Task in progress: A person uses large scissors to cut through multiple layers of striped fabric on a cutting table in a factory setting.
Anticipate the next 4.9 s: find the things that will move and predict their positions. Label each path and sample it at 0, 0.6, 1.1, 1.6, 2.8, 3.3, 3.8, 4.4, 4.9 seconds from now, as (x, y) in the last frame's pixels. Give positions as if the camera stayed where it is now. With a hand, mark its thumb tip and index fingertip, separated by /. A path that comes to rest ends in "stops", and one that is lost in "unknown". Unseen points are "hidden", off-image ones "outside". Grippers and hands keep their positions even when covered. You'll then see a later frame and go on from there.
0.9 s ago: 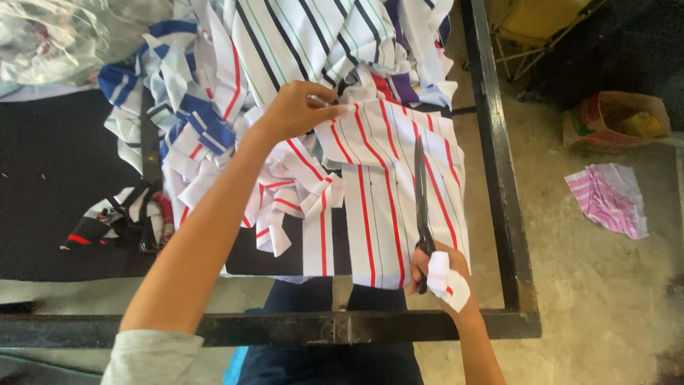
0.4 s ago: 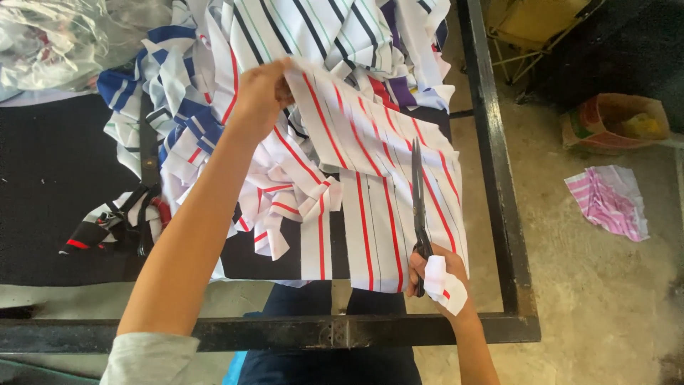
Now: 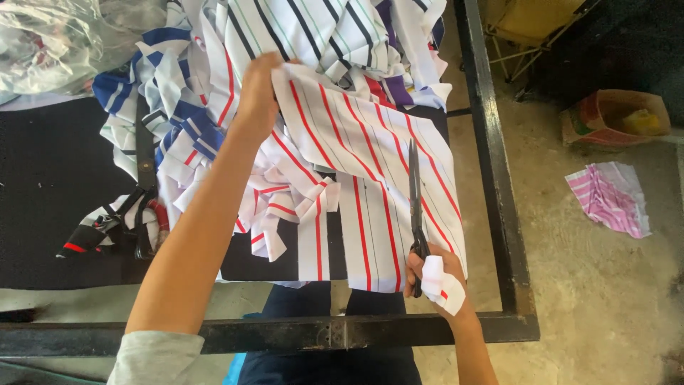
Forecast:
large black scissors: (417, 219) (416, 225) (457, 192) (455, 163) (452, 158) (449, 158) stops
white fabric panel with red stripes: (383, 176) (384, 183) (377, 191) (368, 186) (361, 192) stops
bunch of red and white fabric scraps: (283, 198) (283, 198) (283, 198) (283, 198) (205, 33) outside stops
white fabric strip: hidden hidden hidden hidden (249, 289) (249, 289) (236, 286) (214, 239) (215, 50)
left hand: (279, 62)/(286, 58) (415, 120)/(403, 80) (380, 172)/(375, 136) (338, 244)/(334, 199) outside (201, 300)/(223, 235) (204, 271)/(212, 260) (180, 198)/(191, 192) (228, 71)/(214, 31)
right hand: (406, 256)/(409, 259) (412, 262)/(410, 274) (439, 227)/(446, 217) (445, 199)/(456, 197) (443, 199)/(454, 203) (438, 198)/(454, 188) (438, 192)/(451, 187) (439, 191)/(452, 188) (438, 197)/(449, 195)

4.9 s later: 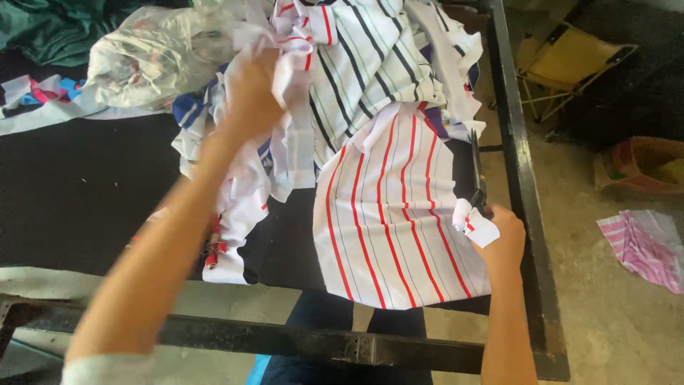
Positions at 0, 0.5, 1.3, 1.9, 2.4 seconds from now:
large black scissors: (478, 187) (479, 190) (469, 190) (465, 173) (455, 176)
white fabric panel with red stripes: (393, 212) (386, 208) (362, 212) (360, 234) (356, 235)
white fabric strip: (284, 77) (296, 87) stops
left hand: (293, 94)/(286, 61) (384, 254)/(385, 209) (365, 151)/(364, 135) (377, 191)/(376, 184) (447, 218)/(438, 185)
right hand: (469, 223)/(480, 222) (473, 222)/(484, 216) (462, 221)/(475, 211) (471, 227)/(472, 205) (449, 215)/(451, 201)

